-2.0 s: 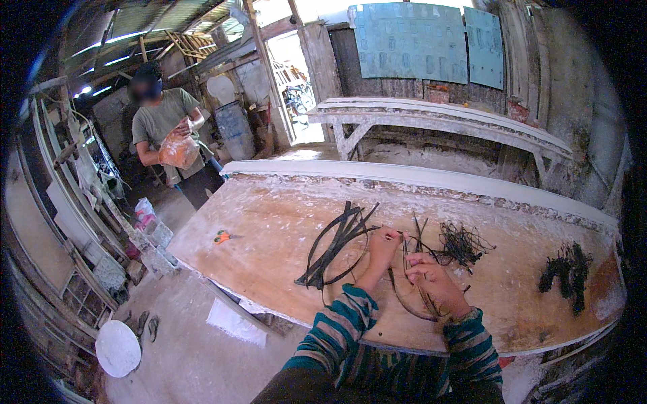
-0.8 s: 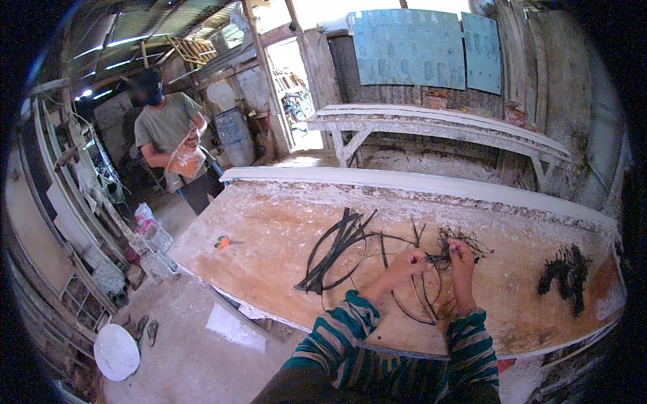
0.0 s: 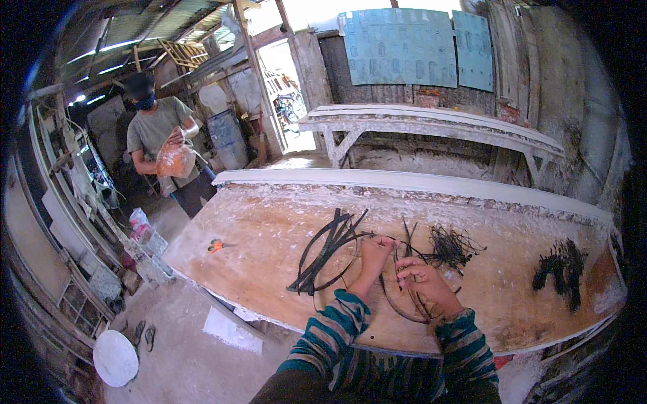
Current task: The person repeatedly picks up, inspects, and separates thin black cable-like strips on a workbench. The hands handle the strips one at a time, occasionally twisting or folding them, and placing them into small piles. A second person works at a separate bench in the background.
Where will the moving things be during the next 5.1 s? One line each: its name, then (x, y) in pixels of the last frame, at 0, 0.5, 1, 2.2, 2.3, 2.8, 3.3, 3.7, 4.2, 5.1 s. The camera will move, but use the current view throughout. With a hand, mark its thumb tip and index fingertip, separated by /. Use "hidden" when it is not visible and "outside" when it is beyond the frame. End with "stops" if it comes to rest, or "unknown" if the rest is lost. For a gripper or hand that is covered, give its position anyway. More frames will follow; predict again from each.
thin black strip: (395, 252) (422, 258) (433, 258) (404, 259) (407, 260) (442, 268) (424, 253) (397, 251) (420, 255) (419, 254)
left hand: (395, 243)/(395, 245) (418, 270)/(417, 269) (424, 275)/(423, 273) (404, 250)/(402, 250) (407, 253)/(405, 254) (438, 292)/(432, 288) (410, 251)/(410, 250) (394, 239)/(392, 242) (411, 257)/(413, 255) (402, 243)/(402, 245)
right hand: (402, 285)/(400, 279) (428, 256)/(434, 255) (447, 245)/(444, 241) (406, 282)/(407, 280) (412, 272)/(415, 270) (453, 243)/(453, 240) (443, 248)/(444, 247) (412, 273)/(407, 272) (428, 257)/(432, 255) (438, 250)/(440, 248)

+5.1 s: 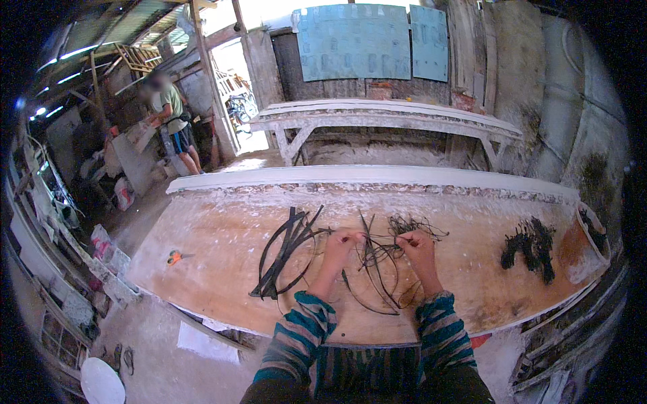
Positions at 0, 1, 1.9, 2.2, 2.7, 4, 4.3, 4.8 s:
thin black strip: (379, 245) (372, 242) (363, 231) (363, 220) (351, 233) (381, 237) (379, 235) (376, 233)
left hand: (360, 236)/(361, 238) (343, 240)/(346, 232) (335, 228)/(333, 227) (321, 220)/(319, 218) (300, 218)/(300, 216) (374, 246)/(374, 247) stops
right hand: (398, 241)/(400, 238) (419, 233)/(422, 234) (398, 244)/(400, 244) (407, 236)/(401, 235) (399, 252)/(396, 253) (385, 250)/(384, 248) stops

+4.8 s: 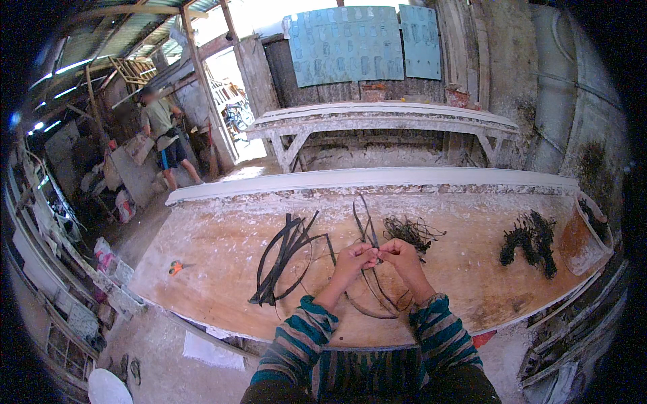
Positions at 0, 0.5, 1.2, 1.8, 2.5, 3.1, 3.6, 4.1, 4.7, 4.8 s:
thin black strip: (372, 236) (363, 236) (364, 238) (363, 238) (376, 239) (376, 247) (376, 251) stops
left hand: (373, 249)/(375, 250) (366, 245)/(368, 248) (369, 248)/(370, 252) (368, 245)/(366, 248) (372, 252)/(370, 248) (370, 248)/(368, 246) (370, 249)/(370, 243) (372, 246)/(368, 238) (376, 250)/(370, 243) (376, 251)/(371, 243)

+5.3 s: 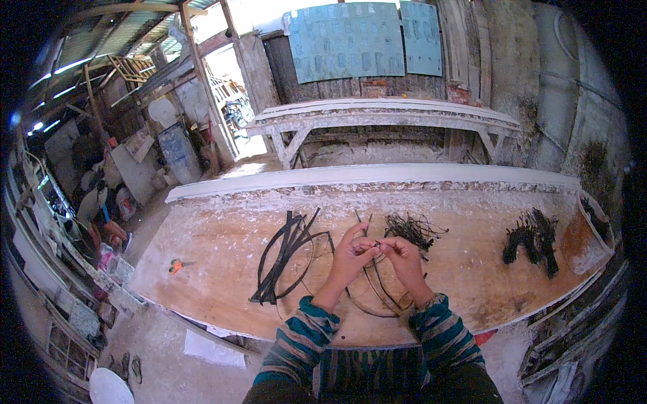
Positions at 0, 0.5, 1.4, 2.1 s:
left hand: (376, 250)/(366, 224) (375, 250)/(371, 233) (376, 248)/(378, 241) (374, 247)/(375, 242)

